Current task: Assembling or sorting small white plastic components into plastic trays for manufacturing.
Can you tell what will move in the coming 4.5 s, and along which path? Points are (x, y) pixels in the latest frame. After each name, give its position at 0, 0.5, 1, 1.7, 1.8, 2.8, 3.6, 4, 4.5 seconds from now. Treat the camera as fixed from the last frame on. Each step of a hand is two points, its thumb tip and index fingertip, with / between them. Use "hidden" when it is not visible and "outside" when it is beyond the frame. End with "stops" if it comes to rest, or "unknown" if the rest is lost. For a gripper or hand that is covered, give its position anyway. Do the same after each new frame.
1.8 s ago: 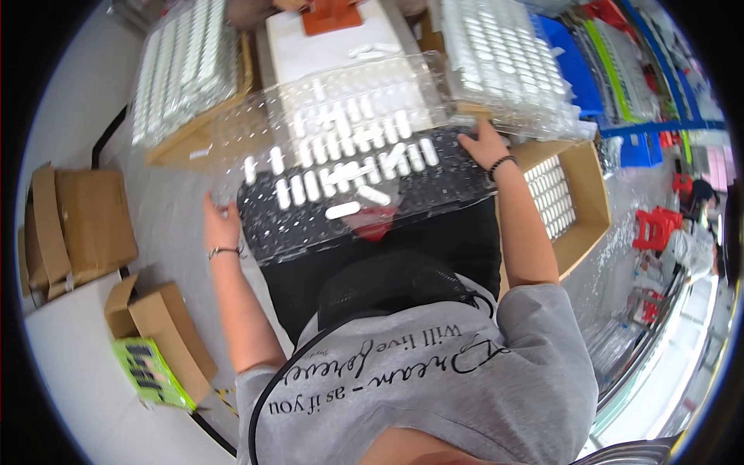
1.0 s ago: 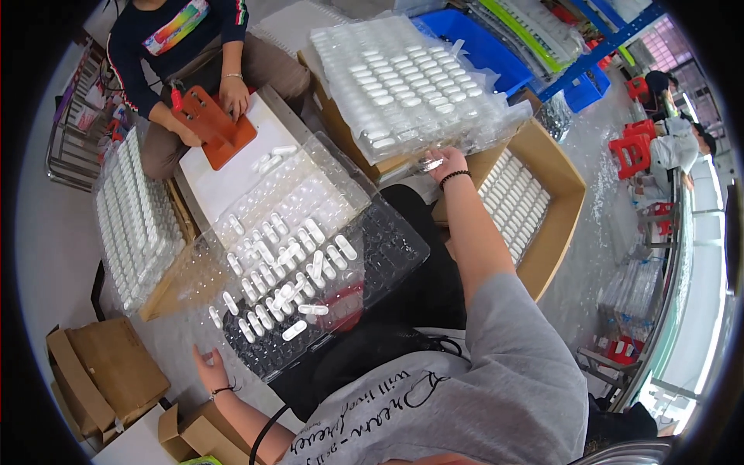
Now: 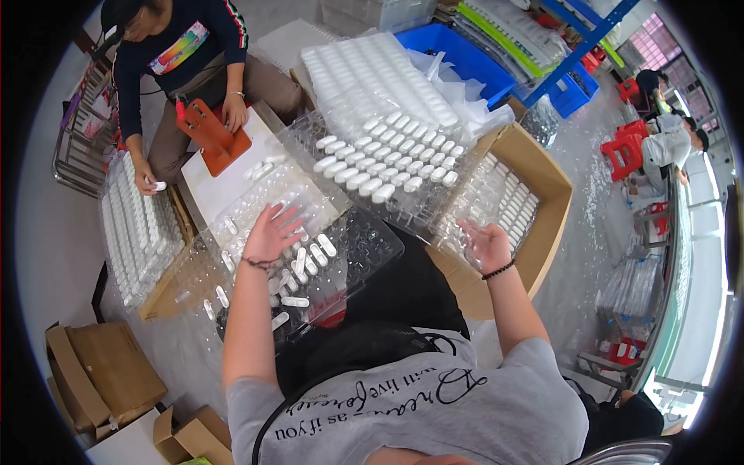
clear plastic blister tray: (407, 174) (390, 203) (281, 280) (255, 282) (253, 284) (224, 304) (227, 297) (224, 300) (228, 305)
white oblong plastic piece: hidden hidden (369, 222) (318, 207) (316, 206) hidden (211, 320) (208, 337) (222, 351)
left hand: (269, 208)/(282, 207) (299, 214)/(291, 189) (254, 344)/(230, 322) (249, 350)/(255, 337) (250, 350)/(255, 338) (257, 357)/(255, 345) (279, 336)/(287, 323) stops
right hand: (484, 229)/(468, 222) (496, 254)/(486, 239) (445, 252)/(429, 236) (320, 218)/(313, 204) (320, 217)/(316, 204) (245, 228)/(255, 220) (204, 320)/(204, 309) (212, 347)/(208, 335) (216, 344)/(214, 324)

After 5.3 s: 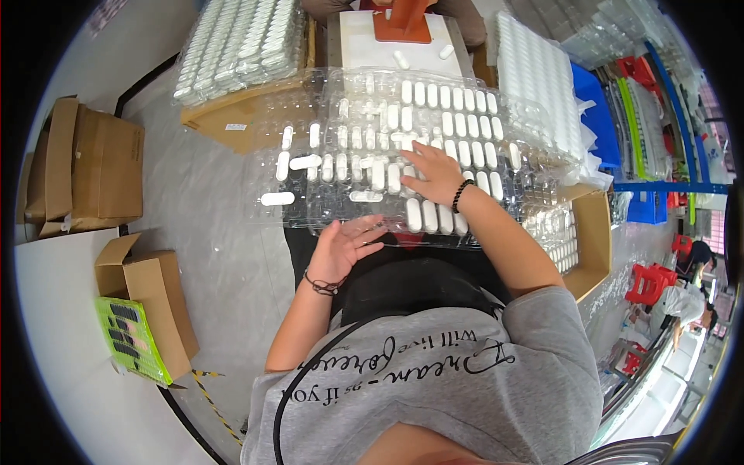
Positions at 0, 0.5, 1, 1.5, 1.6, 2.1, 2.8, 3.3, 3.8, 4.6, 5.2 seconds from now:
clear plastic blister tray: (439, 157) (432, 161) (442, 160) (428, 158) (428, 159) (428, 157) (424, 141) (420, 144) (415, 160) (413, 157) (416, 147)
left hand: (336, 221)/(374, 218) (345, 220)/(331, 161) (382, 227)/(383, 148) (309, 219)/(296, 168) (306, 217)/(297, 169) (300, 238)/(382, 188) (357, 154)/(359, 174) (351, 167)/(370, 178) (325, 224)/(324, 196) (252, 202)/(251, 192) (268, 165)/(251, 159)
right hand: (404, 183)/(405, 155) (395, 181)/(391, 159) (407, 160)/(394, 148) (403, 178)/(397, 155) (402, 214)/(389, 173) (410, 241)/(384, 184) (379, 161)/(375, 167) (396, 126)/(391, 151) (455, 130)/(451, 124) (534, 154)/(538, 142) (548, 159)/(554, 144)

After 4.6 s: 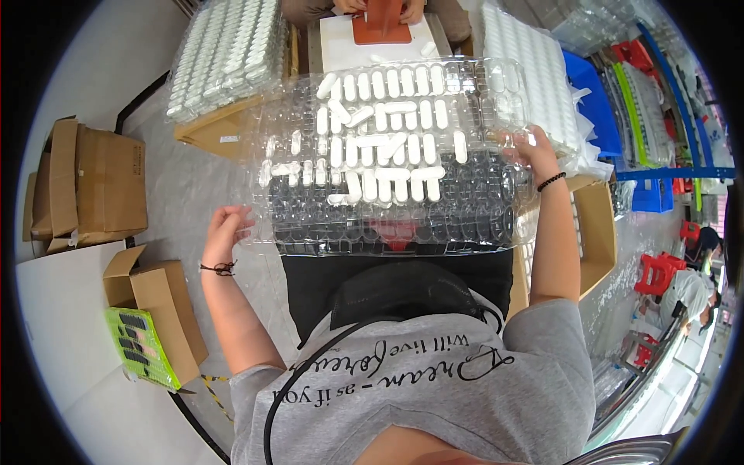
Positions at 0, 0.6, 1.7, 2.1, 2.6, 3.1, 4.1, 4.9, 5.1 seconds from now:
clear plastic blister tray: (389, 160) (393, 150) (388, 152) (387, 159) (383, 187) (394, 178) (396, 157) (384, 147) (380, 131)
left hand: (239, 213)/(239, 204) (255, 177)/(240, 172) (246, 174)/(233, 165) (246, 173)/(233, 170) (246, 190)/(237, 179) (245, 185)/(252, 171) (338, 115)/(314, 111) (248, 173)/(243, 161) (241, 163)/(235, 148)
right hand: (520, 147)/(523, 135) (534, 152)/(538, 136) (520, 149)/(527, 140) (522, 147)/(530, 142) (517, 153)/(518, 149) (544, 149)/(535, 143) (480, 94)/(481, 97) (521, 162)/(522, 148) (523, 149)/(526, 133)

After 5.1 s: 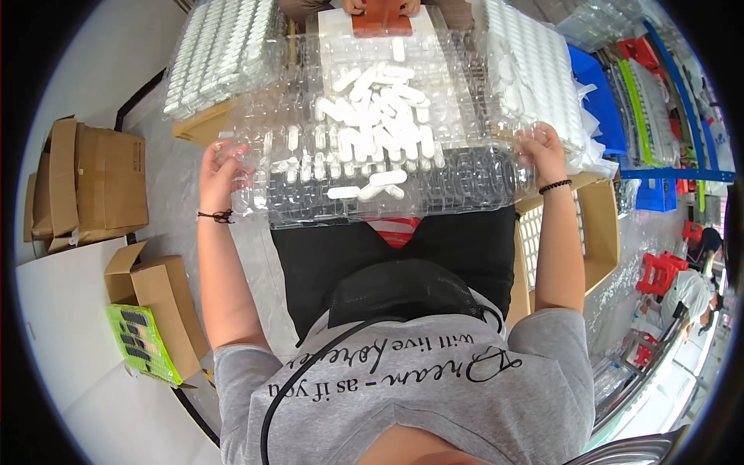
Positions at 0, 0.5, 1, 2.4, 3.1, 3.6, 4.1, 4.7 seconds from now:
clear plastic blister tray: (379, 126) (385, 69) (390, 51) (382, 39) (376, 36) (385, 38) (459, 67) (597, 116)
left hand: (236, 160)/(230, 144) (246, 99)/(235, 83) (259, 107)/(245, 94) (247, 108)/(230, 100) (237, 108)/(218, 100) (228, 100)/(208, 92) (239, 118)/(234, 99) (244, 152)/(244, 144)
right hand: (527, 144)/(531, 128) (525, 97)/(535, 82) (524, 97)/(538, 85) (522, 97)/(539, 94) (520, 94)/(537, 93) (539, 95)/(557, 95) (603, 140)/(614, 140) (579, 182)/(579, 178)

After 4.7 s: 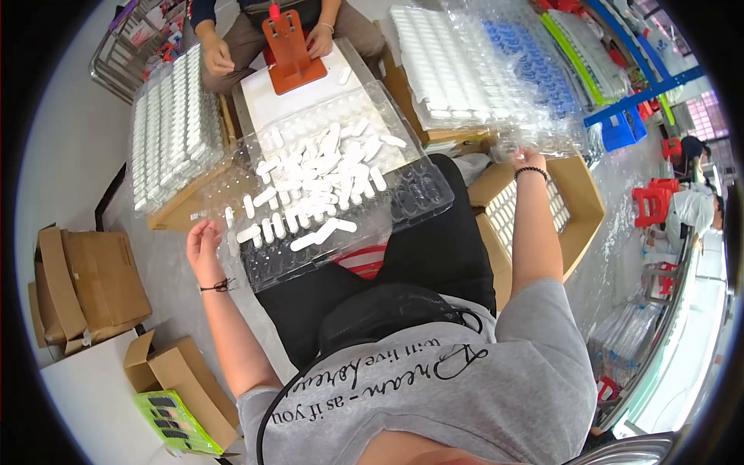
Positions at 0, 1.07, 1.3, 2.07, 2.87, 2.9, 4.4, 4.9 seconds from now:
clear plastic work tray: (316, 192) (316, 192) (316, 192) (316, 192) (338, 213) (338, 213) (304, 218) (304, 218)
clear plastic blister tray: (523, 81) (536, 202) (500, 203) (527, 214) (532, 205) stops
white oblong plastic piece: hidden hidden hidden hidden (257, 255) (257, 255) (240, 264) (256, 257)
white oblong plastic piece: (249, 234) (249, 234) (249, 234) (249, 234) (249, 234) (249, 234) (268, 255) (292, 252)
left hand: (209, 228)/(207, 221) (218, 263)/(214, 258) (197, 272)/(192, 268) (215, 268)/(210, 265) (238, 285)/(233, 272) (239, 286)/(233, 273) (243, 263)/(233, 259) (257, 266)/(253, 260)
right hand: (531, 151)/(529, 148) (531, 294)/(530, 293) (502, 295)/(504, 294) (550, 274)/(558, 275) (457, 179)/(460, 173) (456, 179)/(460, 170) (272, 253)/(255, 250) (294, 251)/(281, 255)

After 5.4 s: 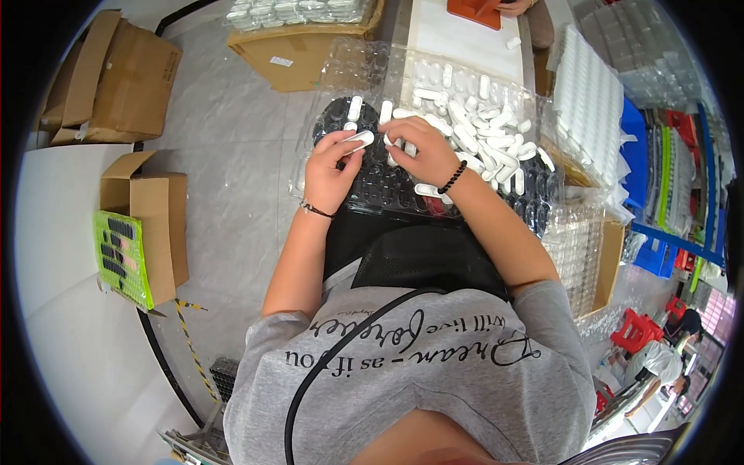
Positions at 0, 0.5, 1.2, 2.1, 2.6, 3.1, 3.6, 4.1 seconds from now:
white oblong plastic piece: (358, 141) (373, 148) (376, 148) (329, 145) (338, 148) (348, 151) (358, 155) (359, 157)
white oblong plastic piece: (350, 127) (350, 127) (350, 127) (350, 127) (349, 130) (361, 132) (377, 146) (369, 181)
white oblong plastic piece: hidden hidden hidden (394, 150) (394, 148) (395, 140) (385, 139) (377, 147)
left hand: (361, 156)/(361, 142) (381, 161)/(375, 136) (378, 158)/(380, 139) (319, 143)/(327, 139) (350, 141)/(336, 139) (364, 144)/(348, 138) (382, 158)/(378, 138) (381, 153)/(388, 137)
right hand: (393, 150)/(393, 145) (393, 150)/(382, 133) (389, 153)/(395, 146) (395, 150)/(395, 138) (389, 164)/(389, 154) (397, 148)/(398, 143) (398, 145)/(393, 138) (396, 156)/(393, 145)

